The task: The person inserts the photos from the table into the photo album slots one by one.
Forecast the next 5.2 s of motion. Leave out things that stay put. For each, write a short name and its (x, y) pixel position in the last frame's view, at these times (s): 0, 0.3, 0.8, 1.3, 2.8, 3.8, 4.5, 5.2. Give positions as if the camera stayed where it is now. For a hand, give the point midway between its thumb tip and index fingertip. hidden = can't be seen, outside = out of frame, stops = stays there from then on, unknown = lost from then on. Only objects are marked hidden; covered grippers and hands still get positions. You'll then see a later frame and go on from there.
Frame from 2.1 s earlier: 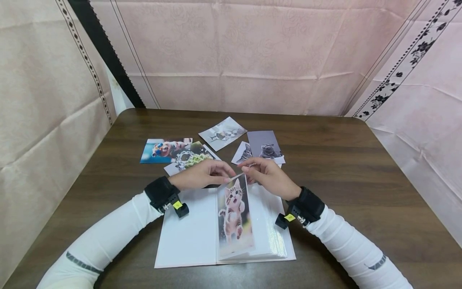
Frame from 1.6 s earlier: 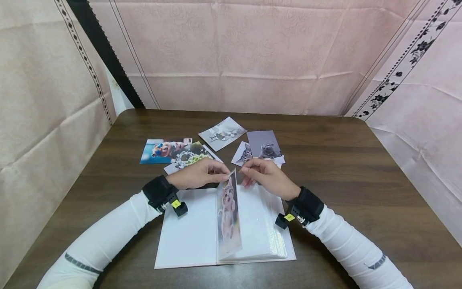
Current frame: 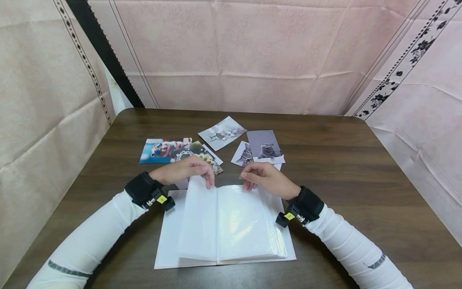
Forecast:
left hand: (210, 177) (205, 179) (205, 187) (206, 195) (198, 191) stops
right hand: (240, 179) (241, 178) (242, 178) (251, 167) (265, 150) (269, 141) (269, 145) (271, 139)

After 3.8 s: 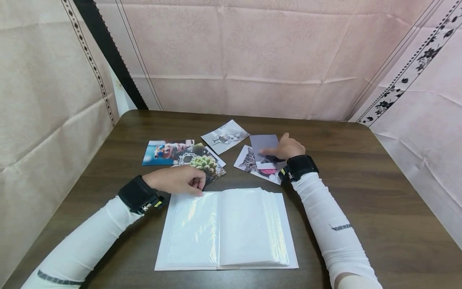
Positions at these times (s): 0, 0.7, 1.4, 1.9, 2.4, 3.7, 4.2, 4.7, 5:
gray cat photo: (266, 152) (268, 153) (268, 150) (263, 142) (242, 145) (228, 156) stops
right hand: (272, 145) (271, 150) (274, 143) (272, 134) (254, 139) (240, 151) stops

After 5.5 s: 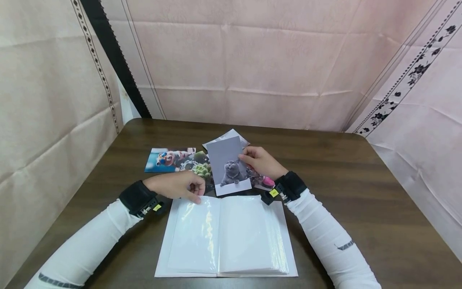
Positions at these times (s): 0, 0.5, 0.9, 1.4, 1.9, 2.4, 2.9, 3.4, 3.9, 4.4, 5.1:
gray cat photo: (228, 165) (228, 165) (227, 166) (227, 166) (227, 167) (226, 167) (227, 167) (226, 167) (226, 165) (218, 163) (212, 165)
left hand: (199, 200) (201, 199) (201, 199) (204, 199) (205, 200) (205, 199) (207, 197) (202, 199) (193, 198) (188, 196) (186, 196)
right hand: (238, 160) (238, 160) (237, 160) (237, 161) (236, 162) (236, 162) (236, 162) (236, 162) (238, 161) (232, 160) (226, 162)

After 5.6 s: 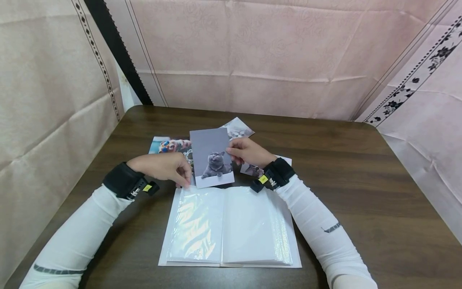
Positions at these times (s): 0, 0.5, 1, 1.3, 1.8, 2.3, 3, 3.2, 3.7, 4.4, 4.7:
gray cat photo: (212, 157) (209, 159) (205, 159) (205, 160) (203, 162) (205, 164) (206, 166) (206, 168) (207, 170) (207, 174) (206, 176)
left hand: (188, 187) (188, 185) (189, 180) (191, 177) (191, 176) (192, 178) stops
right hand: (227, 155) (224, 156) (220, 157) (220, 158) (219, 160) (219, 158) (218, 146) (217, 148) (218, 150) (219, 153) (218, 155)

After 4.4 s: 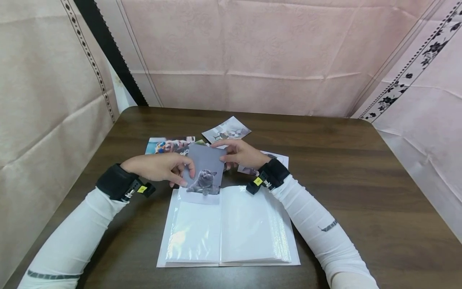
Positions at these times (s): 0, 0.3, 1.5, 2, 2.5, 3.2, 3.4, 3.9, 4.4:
gray cat photo: (204, 174) (202, 176) (202, 181) (201, 183) (201, 188) (201, 190) (201, 190) (201, 193) (200, 197)
left hand: (188, 181) (188, 182) (194, 166) (194, 168) (194, 171) (194, 172) stops
right hand: (215, 153) (214, 154) (214, 157) (215, 160) (215, 162) (216, 164) (216, 165) (216, 167) (217, 170)

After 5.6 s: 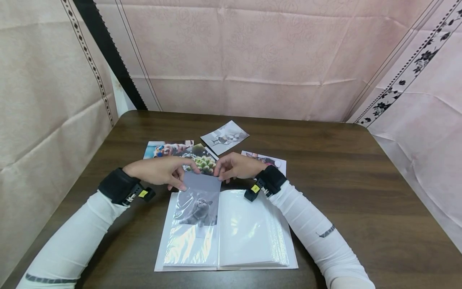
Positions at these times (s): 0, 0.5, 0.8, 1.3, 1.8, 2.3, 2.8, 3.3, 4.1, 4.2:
gray cat photo: (198, 204) (197, 206) (197, 206) (196, 210) (196, 214) (195, 216) (195, 218) (195, 220) (194, 223) (194, 224)
left hand: (192, 181) (191, 182) (191, 182) (190, 184) (191, 186) (189, 187) stops
right hand: (216, 178) (216, 179) (216, 179) (220, 178) (227, 174) (232, 173) (234, 172) (235, 171) (245, 165) (246, 164)

